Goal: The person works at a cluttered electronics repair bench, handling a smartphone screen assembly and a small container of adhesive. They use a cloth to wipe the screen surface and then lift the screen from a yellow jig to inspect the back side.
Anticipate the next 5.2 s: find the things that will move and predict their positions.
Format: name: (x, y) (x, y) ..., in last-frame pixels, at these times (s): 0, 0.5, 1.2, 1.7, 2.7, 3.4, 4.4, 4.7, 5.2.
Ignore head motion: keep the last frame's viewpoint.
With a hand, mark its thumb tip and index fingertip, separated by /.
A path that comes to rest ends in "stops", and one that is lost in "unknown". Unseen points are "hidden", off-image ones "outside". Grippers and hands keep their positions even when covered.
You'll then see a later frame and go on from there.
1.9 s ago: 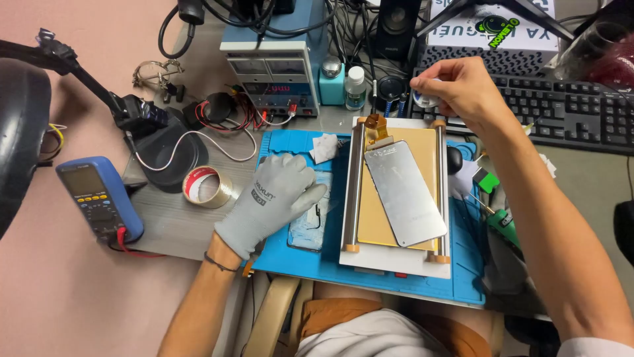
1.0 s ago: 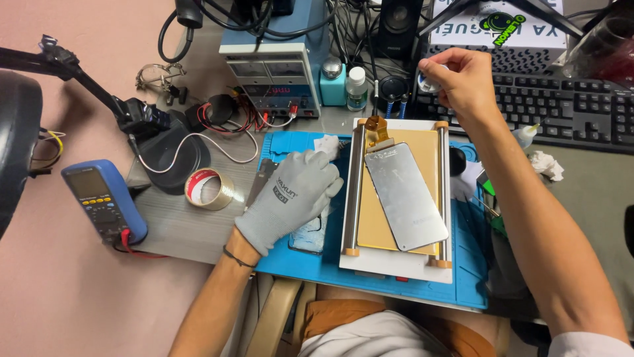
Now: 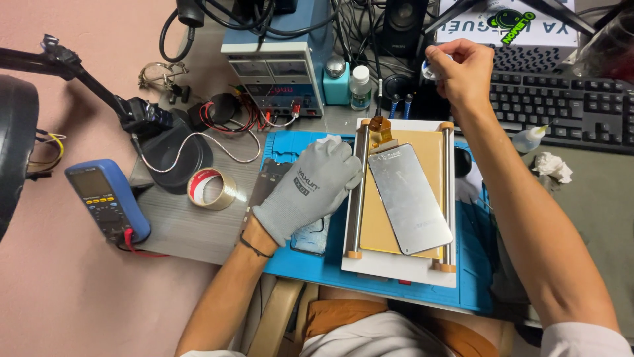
small blue and white spool of cutting wire: (430, 69) (442, 73) (444, 81) (442, 88) (424, 98) (422, 108) (426, 91) (426, 87) (423, 75)
left hand: (337, 171)/(342, 183) (360, 169)/(341, 179) (327, 158)/(322, 176) (341, 157)/(317, 156) (306, 157)/(283, 174) (294, 167)/(281, 172) (323, 192)/(302, 208) (324, 190)/(308, 211) (305, 188)/(316, 208)
right hand: (426, 46)/(432, 56) (438, 49)/(445, 61) (439, 56)/(445, 68) (434, 64)/(441, 76) (410, 81)/(417, 89) (403, 97)/(407, 92) (412, 72)/(420, 81) (411, 67)/(420, 76) (411, 56)/(420, 66)

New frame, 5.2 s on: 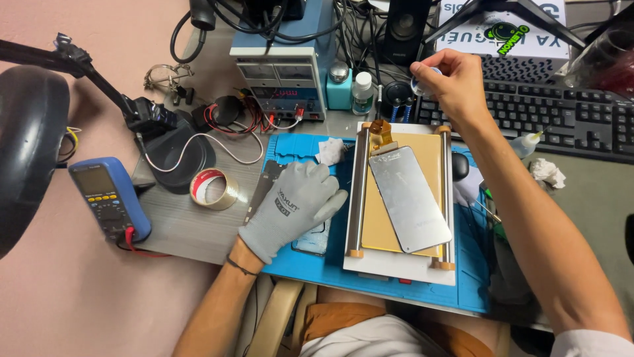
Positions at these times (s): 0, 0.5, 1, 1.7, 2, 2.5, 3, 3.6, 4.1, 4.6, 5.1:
small blue and white spool of cutting wire: (423, 82) (416, 76) (410, 71) (408, 65) (417, 68) (420, 70) (416, 79) (418, 96) (412, 111) (413, 121) (413, 115)
left hand: (308, 188)/(318, 207) (326, 178)/(328, 205) (354, 178)/(338, 190) (352, 177)/(345, 182) (354, 179)/(342, 186) (349, 185)/(334, 196) (332, 198)/(321, 207) (314, 214)/(305, 222) (296, 230)/(287, 240) (289, 233)/(278, 246) (295, 233)/(287, 245)
right hand: (412, 64)/(420, 74) (405, 57)/(412, 67) (399, 52)/(409, 62) (398, 46)/(406, 56) (407, 50)/(415, 60) (410, 51)/(419, 61) (403, 60)/(412, 69) (401, 81)/(410, 88) (391, 101)/(403, 107) (394, 114)/(401, 118) (393, 107)/(403, 113)

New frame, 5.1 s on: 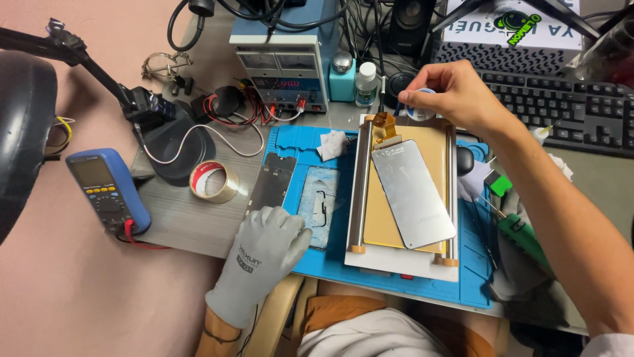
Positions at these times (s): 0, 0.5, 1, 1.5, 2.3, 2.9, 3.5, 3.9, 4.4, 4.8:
small blue and white spool of cutting wire: (420, 106) (417, 90) (411, 78) (424, 68) (418, 53) (446, 60) (440, 88) (434, 101) (430, 105) (428, 99)
left hand: (298, 227)/(289, 239) (320, 219)/(307, 237) (331, 208)/(317, 229) (324, 195)/(333, 216) (337, 174)/(346, 193) (337, 184)/(338, 205) (322, 207)/(312, 220) (309, 215)/(296, 230) (304, 214)/(292, 232) (308, 214)/(300, 219)
right hand: (399, 98)/(410, 104) (400, 81)/(405, 83) (397, 69)/(400, 69) (409, 55)/(414, 57) (407, 37)/(411, 41) (438, 41)/(444, 48) (431, 67)/(437, 75) (422, 81)/(429, 89) (417, 86)/(425, 91) (413, 78)/(419, 80)

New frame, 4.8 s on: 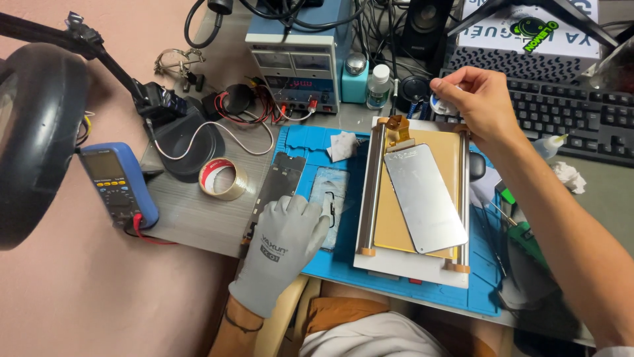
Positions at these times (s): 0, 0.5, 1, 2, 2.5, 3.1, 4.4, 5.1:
small blue and white spool of cutting wire: (443, 103) (440, 88) (435, 76) (430, 61) (439, 70) (438, 94) (431, 101) (423, 90)
left hand: (319, 214)/(311, 219) (332, 205)/(320, 222) (344, 196)/(334, 213) (355, 184)/(350, 201) (349, 186)/(339, 205) (326, 205)/(311, 223) (306, 211)/(294, 231) (319, 206)/(306, 223)
right hand: (429, 82)/(435, 84) (430, 68)/(436, 76) (425, 57)/(431, 65) (421, 42)/(428, 51) (430, 52)/(436, 61) (428, 74)/(433, 81) (414, 85)/(424, 90) (408, 74)/(415, 78)

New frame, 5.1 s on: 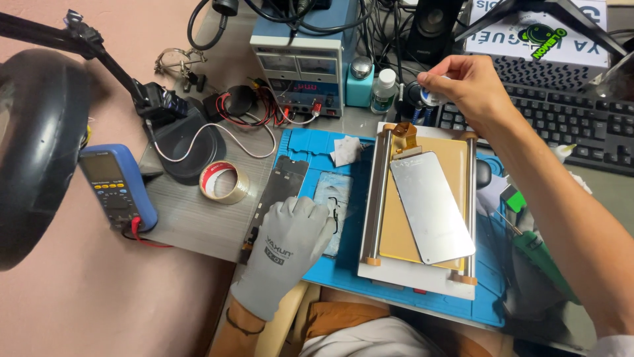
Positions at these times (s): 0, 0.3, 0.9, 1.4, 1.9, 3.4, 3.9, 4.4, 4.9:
small blue and white spool of cutting wire: (433, 94) (427, 91) (426, 79) (422, 72) (424, 68) (451, 87) (455, 98) (449, 105) (444, 100)
left hand: (325, 211)/(313, 228) (329, 209)/(314, 229) (338, 201)/(329, 225) (344, 192)/(338, 218) (353, 182)/(342, 208) (338, 192)/(326, 209) (312, 195)/(306, 223) (301, 208)/(293, 231) (288, 205)/(299, 228)
right hand: (418, 78)/(425, 82) (413, 73)/(420, 79) (412, 63)/(419, 67) (409, 56)/(416, 61) (411, 49)/(421, 57) (440, 73)/(442, 75) (437, 83)/(448, 86) (429, 91)/(441, 96) (422, 87)/(432, 91)

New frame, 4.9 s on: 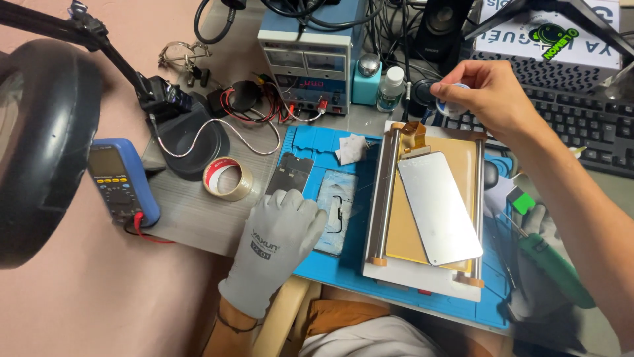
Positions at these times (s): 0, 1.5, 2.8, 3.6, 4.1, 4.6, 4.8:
small blue and white spool of cutting wire: (452, 103) (493, 111) (529, 110) (502, 127) (518, 116) (528, 109) (524, 109)
left hand: (292, 207)/(303, 230) (342, 146)/(316, 165) (388, 156)/(355, 166) (332, 155)/(312, 176) (371, 151)/(348, 165) (397, 156)/(371, 159) (379, 157)/(366, 165)
right hand: (430, 89)/(440, 94) (482, 90)/(489, 96) (525, 83)/(532, 93) (499, 106)/(503, 110) (520, 93)/(526, 105) (534, 88)/(539, 101) (532, 85)/(537, 98)

